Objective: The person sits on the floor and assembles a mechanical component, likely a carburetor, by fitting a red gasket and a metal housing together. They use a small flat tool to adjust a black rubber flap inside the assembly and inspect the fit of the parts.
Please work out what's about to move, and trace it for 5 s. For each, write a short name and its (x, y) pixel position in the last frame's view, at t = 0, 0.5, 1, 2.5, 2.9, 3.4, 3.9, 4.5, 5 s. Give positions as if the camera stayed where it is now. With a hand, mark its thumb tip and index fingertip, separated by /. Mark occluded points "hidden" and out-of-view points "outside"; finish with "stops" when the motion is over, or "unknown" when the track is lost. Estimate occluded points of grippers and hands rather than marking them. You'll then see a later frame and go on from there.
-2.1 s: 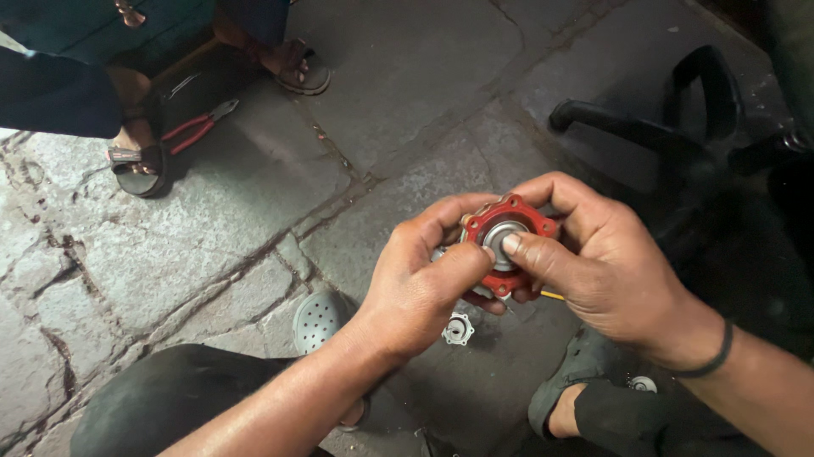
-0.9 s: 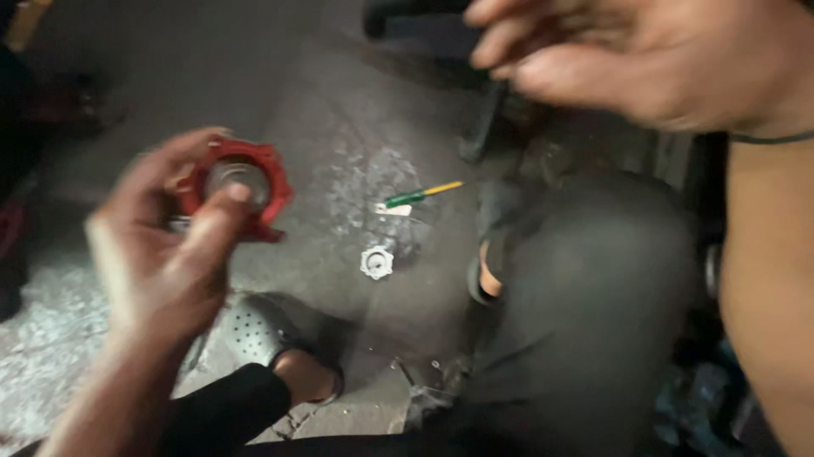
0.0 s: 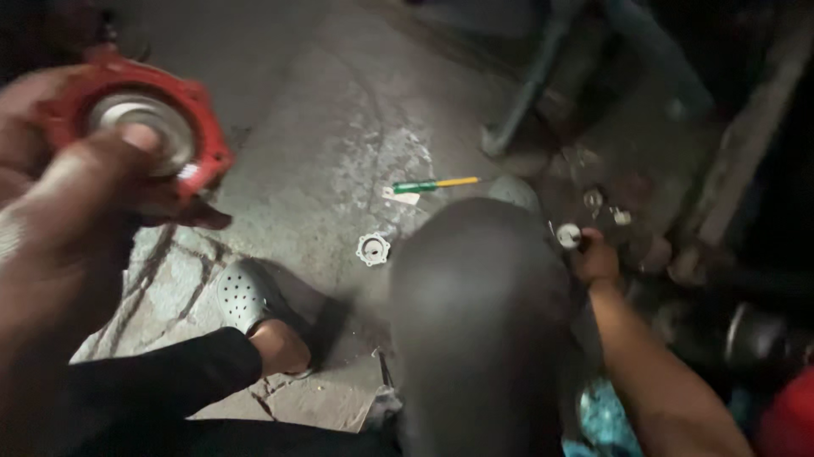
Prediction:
left hand: (136, 138)/(142, 87) (172, 163)/(226, 158) (187, 178)/(234, 178) (167, 199)/(228, 161) (166, 178)/(197, 134) (166, 177)/(186, 129) (106, 175)/(182, 127) (132, 191)/(198, 137) (134, 193)/(197, 137)
right hand: (563, 239)/(578, 226) (556, 190)/(561, 186) (564, 163)/(567, 156) (227, 255)/(140, 120) (217, 241)/(114, 87) (198, 226)/(78, 104) (188, 223)/(76, 103) (190, 243)/(66, 124) (200, 242)/(97, 122)

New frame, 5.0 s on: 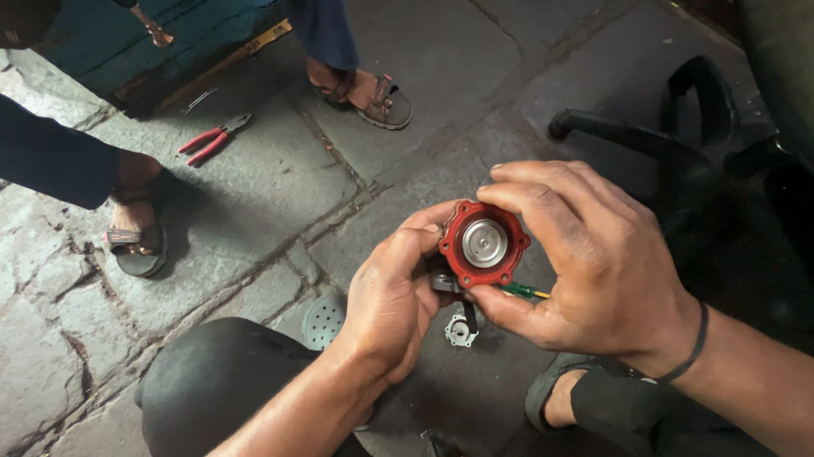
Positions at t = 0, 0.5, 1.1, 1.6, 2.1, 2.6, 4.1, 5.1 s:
left hand: (427, 231)/(467, 205) (425, 230)/(468, 205) (419, 229)/(461, 203) (420, 227)/(460, 199) (416, 221)/(458, 197) (456, 253)/(476, 204) (455, 215)/(466, 185) (414, 173)/(450, 196)
right hand: (480, 285)/(491, 191) (476, 301)/(486, 188) (468, 285)/(470, 191) (465, 284)/(470, 193) (462, 286)/(456, 191) (475, 272)/(478, 178) (485, 213)/(473, 196) (445, 264)/(443, 182)

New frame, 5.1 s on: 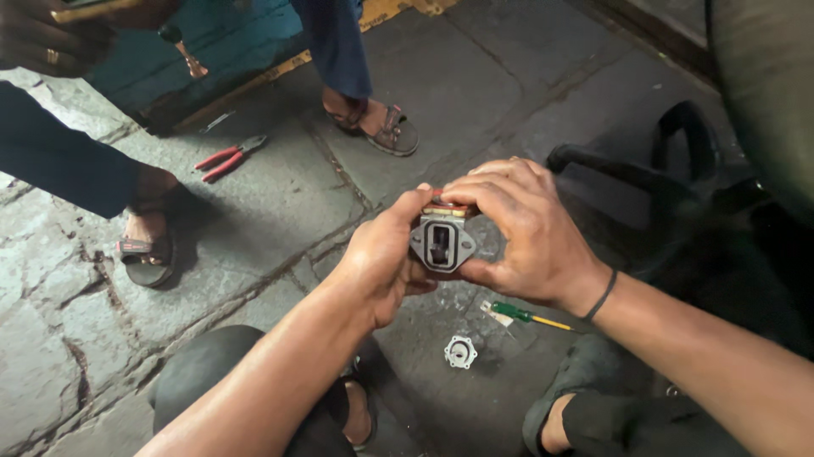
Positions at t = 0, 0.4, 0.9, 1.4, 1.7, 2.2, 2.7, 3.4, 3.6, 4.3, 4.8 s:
left hand: (423, 188)/(454, 212) (463, 172)/(466, 176) (493, 246)/(487, 173) (481, 229)/(470, 166) (484, 221)/(467, 155) (486, 224)/(471, 156) (474, 231)/(479, 166) (471, 231)/(477, 166) (477, 233)/(480, 169) (474, 234)/(480, 171) (473, 231)/(477, 177)
right hand: (448, 271)/(450, 196) (490, 228)/(505, 159) (493, 248)/(486, 172) (487, 236)/(500, 176) (481, 220)/(508, 152) (472, 226)/(509, 162) (528, 196)/(496, 177) (518, 189)/(509, 198) (517, 180)/(511, 193) (511, 184)/(511, 193) (491, 217)/(500, 205)

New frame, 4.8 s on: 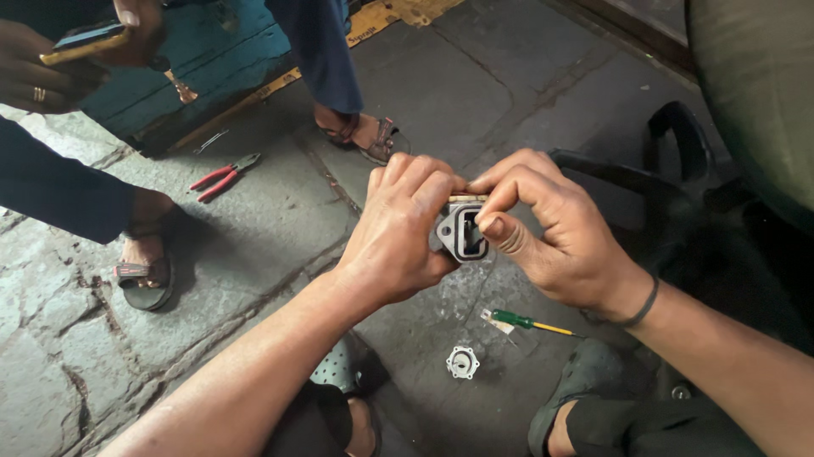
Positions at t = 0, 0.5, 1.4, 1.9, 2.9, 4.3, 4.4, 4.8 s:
right hand: (478, 232)/(489, 218) (487, 217)/(497, 203) (488, 218)/(500, 190) (487, 205)/(502, 187) (491, 211)/(509, 192) (474, 275)/(494, 201) (475, 267)/(493, 200) (469, 268)/(488, 205)

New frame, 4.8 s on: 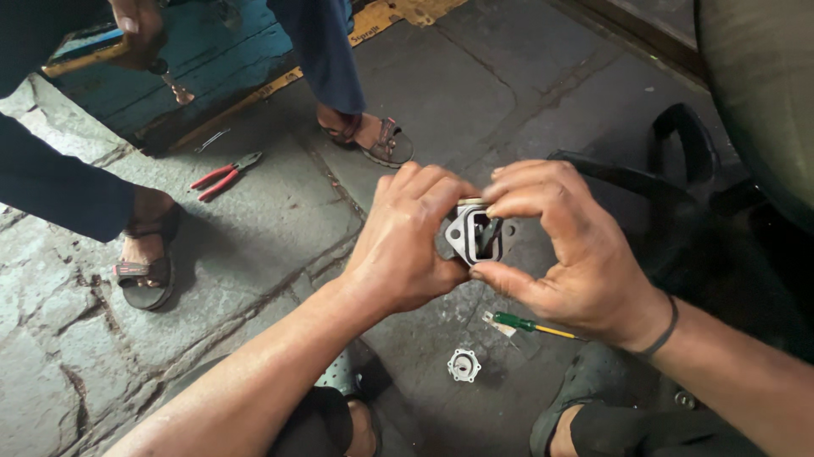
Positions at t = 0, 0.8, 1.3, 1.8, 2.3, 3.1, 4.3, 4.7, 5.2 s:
left hand: (474, 259)/(475, 200) (473, 261)/(478, 209) (474, 262)/(477, 211) (470, 262)/(477, 208) (474, 263)/(478, 215) (476, 264)/(477, 208) (471, 261)/(476, 209) (482, 272)/(480, 221) (499, 249)/(503, 204)
right hand: (477, 272)/(498, 209) (497, 233)/(493, 215) (496, 235)/(490, 216) (493, 230)/(489, 214) (497, 237)/(489, 216) (520, 240)/(494, 209) (517, 231)/(502, 196) (533, 223)/(525, 196) (554, 181)/(549, 178)

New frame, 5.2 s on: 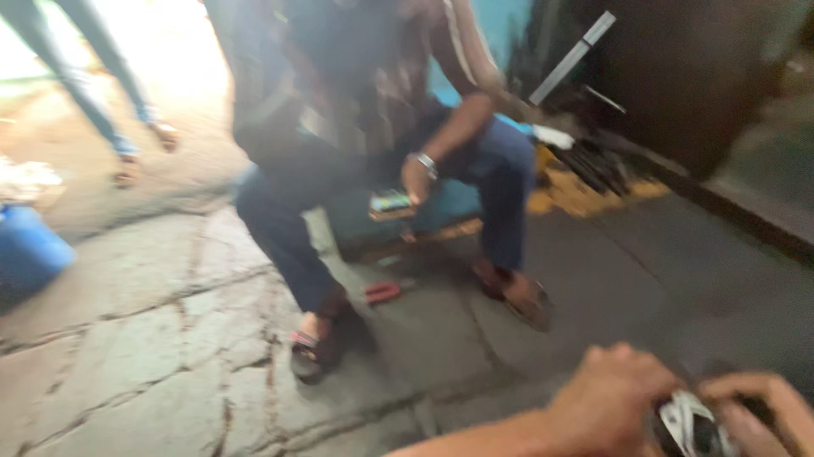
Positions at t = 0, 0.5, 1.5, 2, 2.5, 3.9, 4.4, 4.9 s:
left hand: (664, 448)/(674, 401) (662, 444)/(677, 394) (677, 452)/(691, 398) (690, 455)/(699, 402) (680, 448)/(690, 396) (658, 415)/(678, 363) (650, 420)/(686, 376) (650, 414)/(688, 375)
right hand: (720, 389)/(712, 383) (719, 415)/(711, 399) (714, 415)/(717, 408) (727, 415)/(727, 408) (720, 414)/(728, 411) (712, 435)/(678, 408) (701, 418)/(689, 425) (705, 414)/(689, 415)

